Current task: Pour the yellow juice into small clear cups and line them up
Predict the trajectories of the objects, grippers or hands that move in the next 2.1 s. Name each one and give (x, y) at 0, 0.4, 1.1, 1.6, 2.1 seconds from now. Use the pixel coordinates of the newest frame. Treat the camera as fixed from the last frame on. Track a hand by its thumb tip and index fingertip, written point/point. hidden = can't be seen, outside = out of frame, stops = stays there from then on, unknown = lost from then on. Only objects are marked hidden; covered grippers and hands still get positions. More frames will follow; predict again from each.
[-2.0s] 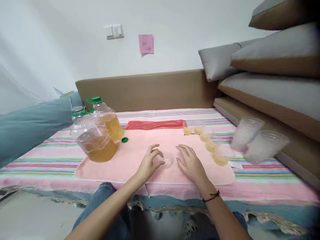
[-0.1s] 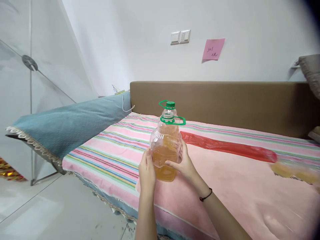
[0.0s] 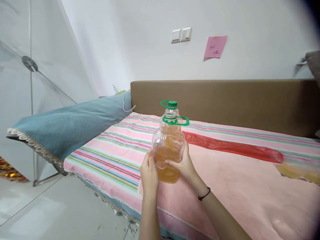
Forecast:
uncapped large juice jug with green handle: (168, 150) (175, 152) hidden hidden hidden
left hand: (150, 152)/(156, 148) (142, 151)/(155, 147) outside unknown
right hand: (165, 161)/(181, 135) (171, 162)/(192, 136) unknown

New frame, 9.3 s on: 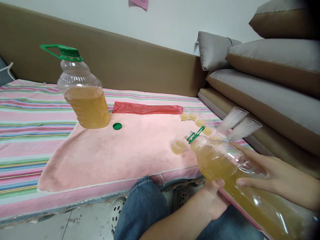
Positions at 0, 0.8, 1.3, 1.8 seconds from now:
uncapped large juice jug with green handle: (235, 177) (236, 188) (175, 169) (92, 143)
left hand: (224, 180)/(237, 166) (236, 192)/(224, 162) (171, 183)/(166, 145) (60, 157)/(67, 140)

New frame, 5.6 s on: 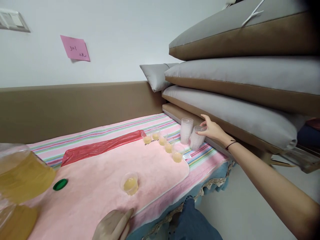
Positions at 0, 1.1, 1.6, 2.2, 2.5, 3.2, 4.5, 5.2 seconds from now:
small clear plastic cup: (199, 132) (173, 139) (107, 209) (107, 205) (113, 201) (121, 200) stops
right hand: (196, 132)/(200, 115) (174, 142)/(169, 108) (105, 225)/(91, 174) (132, 201)/(134, 177) (130, 195)/(134, 177) (133, 190)/(134, 172) (136, 190)/(127, 177) (136, 191)/(127, 177)

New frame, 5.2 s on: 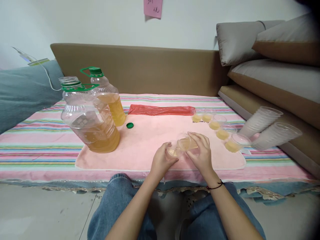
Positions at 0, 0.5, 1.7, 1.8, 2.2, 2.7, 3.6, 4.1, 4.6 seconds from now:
small clear plastic cup: (186, 143) (192, 142) (203, 125) stops
left hand: (177, 158)/(172, 143) (176, 156)/(169, 141) (173, 154)/(165, 139) (174, 154)/(165, 138) (173, 152)/(165, 138) (171, 154)/(165, 138) (140, 147)/(141, 140) (95, 145)/(84, 139) (72, 146)/(80, 135)
right hand: (189, 148)/(187, 134) (187, 144)/(194, 132) (208, 119)/(209, 118) (207, 119)/(209, 118) (205, 120)/(208, 119) (196, 139)/(198, 135) (174, 151)/(177, 142) (185, 147)/(191, 134) (100, 143)/(109, 121)

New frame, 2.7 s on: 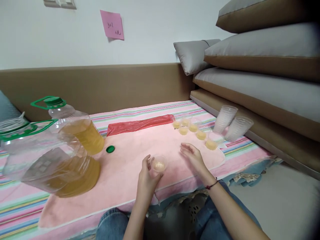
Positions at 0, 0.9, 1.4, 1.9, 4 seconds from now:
uncapped large juice jug with green handle: (54, 162) (54, 162) (54, 162) (53, 172) (224, 223)
left hand: (160, 172)/(150, 156) (124, 177)/(125, 168) (63, 196)/(46, 193) (29, 207)/(43, 186) outside/(214, 210)
right hand: (180, 148)/(182, 144) (163, 168)/(164, 158) (170, 164)/(173, 148) (72, 189)/(82, 157) (247, 219)/(223, 183)

